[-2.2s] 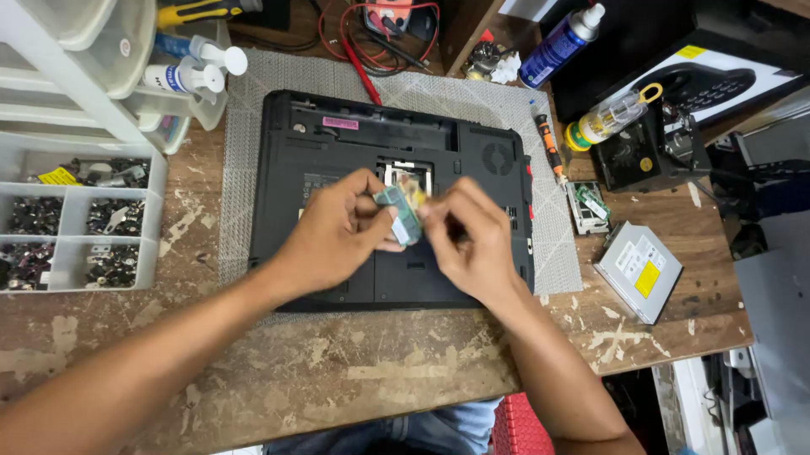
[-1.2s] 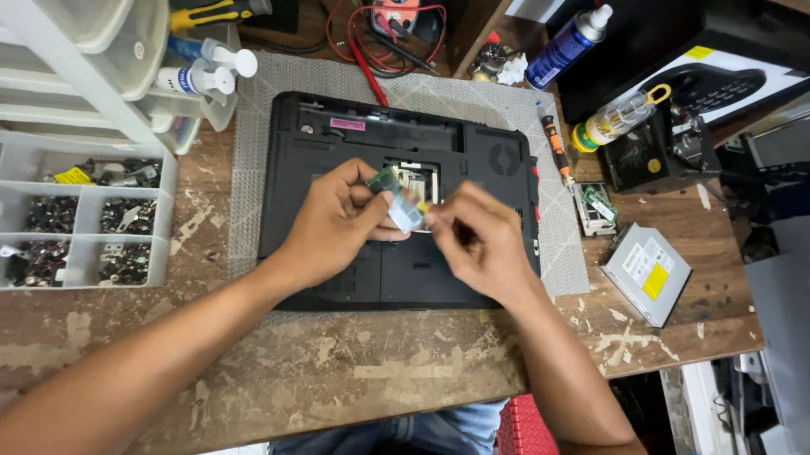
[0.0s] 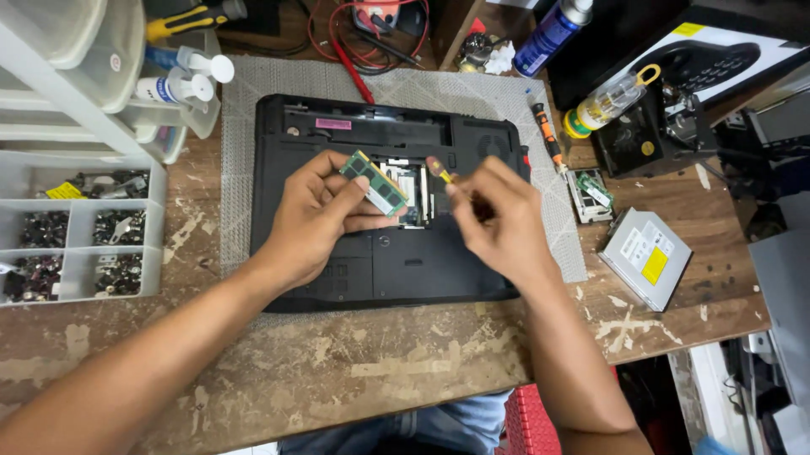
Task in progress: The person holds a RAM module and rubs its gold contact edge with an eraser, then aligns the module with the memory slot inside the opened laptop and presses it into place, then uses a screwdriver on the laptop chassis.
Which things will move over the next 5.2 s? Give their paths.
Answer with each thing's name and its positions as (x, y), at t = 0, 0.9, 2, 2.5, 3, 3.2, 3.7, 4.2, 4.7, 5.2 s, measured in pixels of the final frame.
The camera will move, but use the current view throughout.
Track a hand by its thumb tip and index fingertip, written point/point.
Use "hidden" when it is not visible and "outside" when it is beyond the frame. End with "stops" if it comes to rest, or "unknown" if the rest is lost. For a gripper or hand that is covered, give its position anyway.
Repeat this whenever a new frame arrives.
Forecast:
green RAM module: (375, 183) (397, 210) (385, 194) (378, 187) (372, 182) (374, 184) (378, 191) (387, 201) (389, 206) (393, 210)
yellow toothbrush: (447, 178) (418, 205) (415, 204) (427, 195) (432, 199) (426, 207) (419, 207) (422, 196) (428, 193) (424, 205)
left hand: (363, 179)/(369, 172) (384, 205)/(387, 188) (366, 185)/(366, 172) (362, 180)/(362, 167) (356, 176)/(356, 163) (359, 180)/(359, 167) (364, 182)/(364, 167) (375, 193)/(376, 178) (378, 201)/(379, 183) (379, 204)/(384, 187)
right hand: (453, 188)/(457, 203) (430, 209)/(418, 216) (426, 208)/(422, 222) (437, 199)/(436, 218) (444, 204)/(442, 223) (441, 209)/(438, 228) (427, 209)/(424, 230) (433, 202)/(429, 220) (438, 196)/(429, 211) (436, 207)/(428, 217)

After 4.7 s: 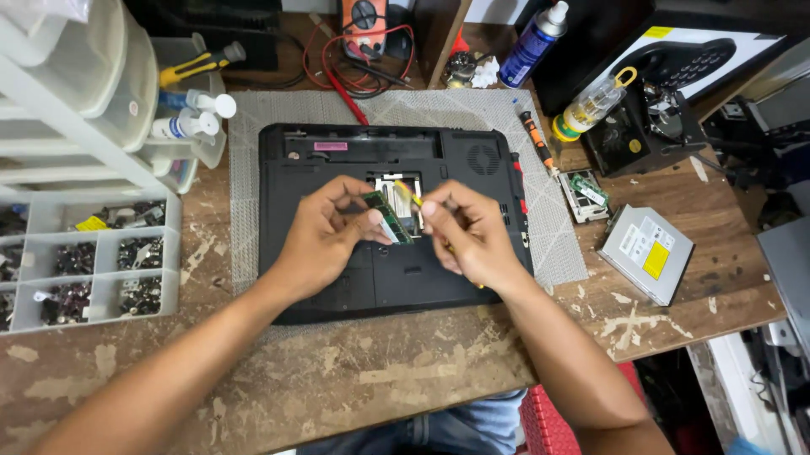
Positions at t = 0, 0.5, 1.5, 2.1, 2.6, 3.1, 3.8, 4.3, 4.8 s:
green RAM module: (386, 217) (390, 221) (391, 203) (408, 219) (405, 222) (401, 229) (400, 225) (400, 225) (408, 235)
yellow toothbrush: (419, 202) (417, 213) (448, 201) (454, 207) (451, 211) stops
left hand: (375, 213)/(376, 196) (375, 216)/(380, 200) (382, 214)/(375, 210) (391, 237)/(412, 230) (394, 240)/(391, 179) (397, 243)/(395, 193) (399, 240)/(396, 193) (400, 243)/(395, 194) (406, 253)/(408, 210)
right hand: (429, 204)/(421, 219) (428, 214)/(421, 224) (436, 201)/(431, 192) (427, 208)/(431, 184) (423, 214)/(426, 187) (421, 216)/(422, 191) (417, 227)/(421, 189) (417, 232)/(418, 189) (423, 225)/(425, 187)

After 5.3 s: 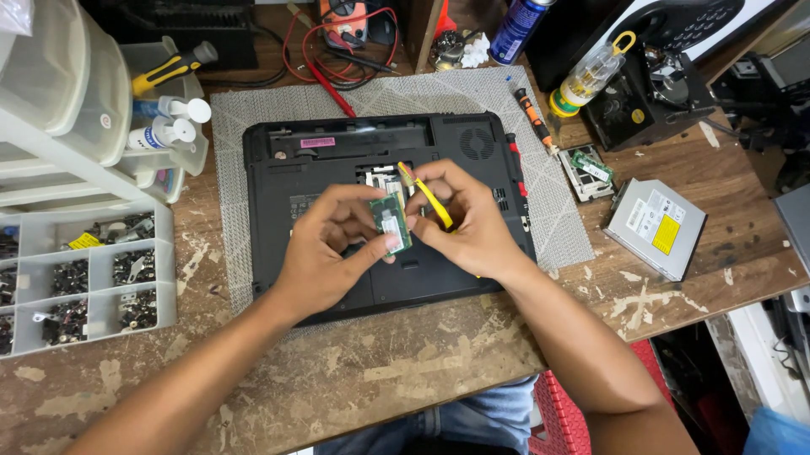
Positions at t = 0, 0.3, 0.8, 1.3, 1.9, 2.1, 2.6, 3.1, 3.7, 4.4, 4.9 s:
green RAM module: (390, 224) (382, 213) (393, 227) (399, 237) (388, 221) (382, 214) (398, 234) (397, 231) (378, 209) (377, 211) (397, 235)
left hand: (386, 239)/(378, 190) (384, 228)/(365, 181) (393, 244)/(383, 196) (398, 251)/(396, 206) (385, 236)/(372, 187) (382, 230)/(365, 183) (395, 251)/(389, 201) (392, 246)/(385, 195) (383, 224)/(360, 175) (383, 226)/(357, 178) (395, 251)/(393, 201)
right hand: (408, 222)/(405, 181) (406, 224)/(403, 183) (409, 220)/(409, 180) (418, 209)/(417, 177) (405, 221)/(407, 184) (404, 223)/(405, 185) (413, 211)/(416, 174) (410, 216)/(414, 176) (404, 228)/(400, 188) (402, 228)/(403, 187) (412, 214)/(416, 173)

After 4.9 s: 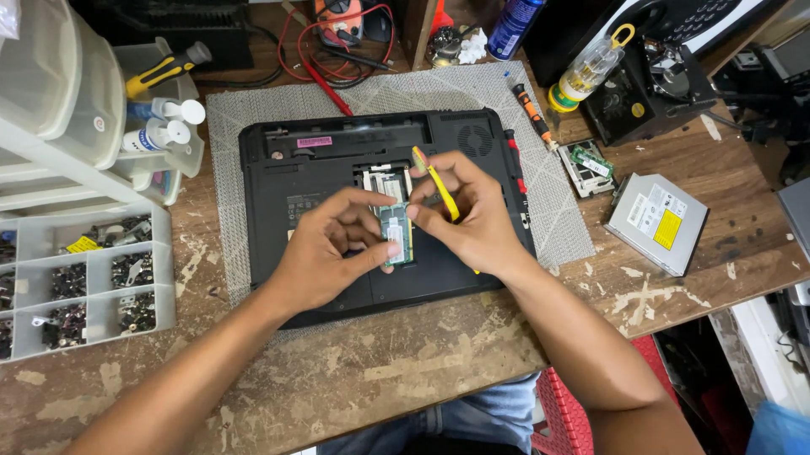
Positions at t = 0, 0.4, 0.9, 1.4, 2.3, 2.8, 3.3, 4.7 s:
green RAM module: (395, 234) (398, 238) (378, 212) (391, 228) (378, 212) (386, 218) (392, 230) (394, 230)
yellow toothbrush: (445, 195) (451, 187) (434, 203) (441, 197) (432, 201) (437, 198) (464, 184) (465, 182)
left hand: (394, 250)/(391, 199) (395, 255)/(396, 204) (379, 227)/(362, 180) (388, 245)/(381, 193) (380, 226)/(362, 178) (384, 235)/(374, 185) (390, 246)/(387, 194) (390, 246)/(384, 196)
right hand: (410, 212)/(413, 172) (418, 198)/(421, 164) (400, 224)/(400, 185) (406, 215)/(407, 176) (398, 221)/(400, 183) (403, 219)/(404, 179) (426, 185)/(436, 154) (425, 187)/(436, 152)

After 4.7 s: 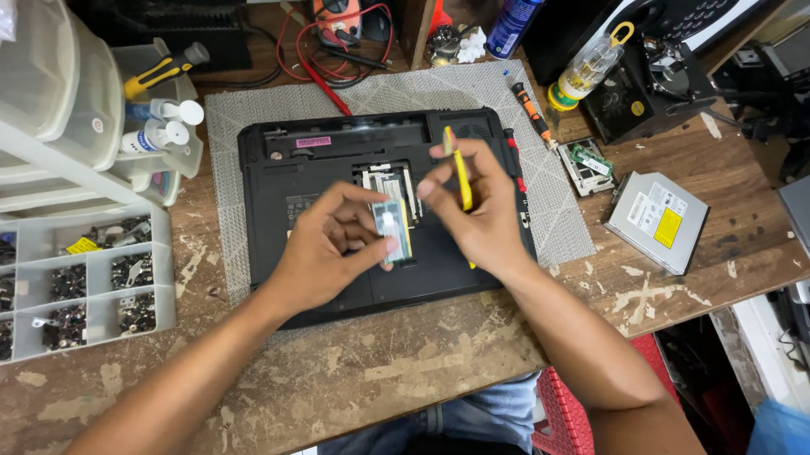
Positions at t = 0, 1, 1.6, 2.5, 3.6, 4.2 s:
green RAM module: (392, 230) (381, 223) (359, 200) (350, 194) (375, 211) (381, 219)
yellow toothbrush: (463, 182) (392, 213) (392, 215) (405, 208) (398, 213) (406, 193)
left hand: (389, 246)/(382, 196) (385, 238)/(360, 200) (360, 215)/(327, 182) (355, 206)/(322, 173) (376, 225)/(353, 187) (383, 234)/(368, 196)
right hand: (423, 187)/(434, 152) (397, 214)/(420, 243) (399, 214)/(421, 244) (419, 199)/(413, 219) (407, 206)/(401, 220) (417, 188)/(408, 201)

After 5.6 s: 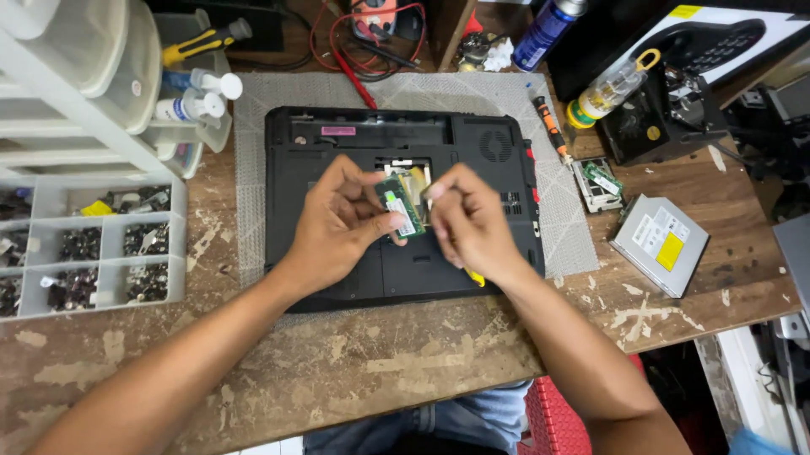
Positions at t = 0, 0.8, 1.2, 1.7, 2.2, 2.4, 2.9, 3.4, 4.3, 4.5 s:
green RAM module: (400, 207) (383, 188) (375, 182) (376, 185) (389, 197) (397, 203) (404, 211) (404, 209) (382, 184) (375, 179)
yellow toothbrush: (428, 196) (448, 219) (449, 216) (418, 204) (422, 193) (426, 191) (431, 185) (426, 195) (421, 210) (448, 220)
left hand: (398, 221)/(379, 182) (385, 202)/(361, 168) (381, 194)/(353, 160) (385, 196)/(353, 162) (391, 209)/(366, 173) (391, 216)/(371, 181) (403, 226)/(392, 191) (397, 220)/(384, 185) (380, 193)/(352, 161) (377, 192)/(347, 160)
right hand: (443, 190)/(431, 199) (450, 196)/(443, 208) (451, 194)/(443, 205) (424, 204)/(432, 218) (429, 201)/(440, 221) (430, 197)/(438, 219) (433, 193)/(439, 209) (440, 187)/(431, 199) (427, 201)/(424, 217) (442, 190)/(436, 204)

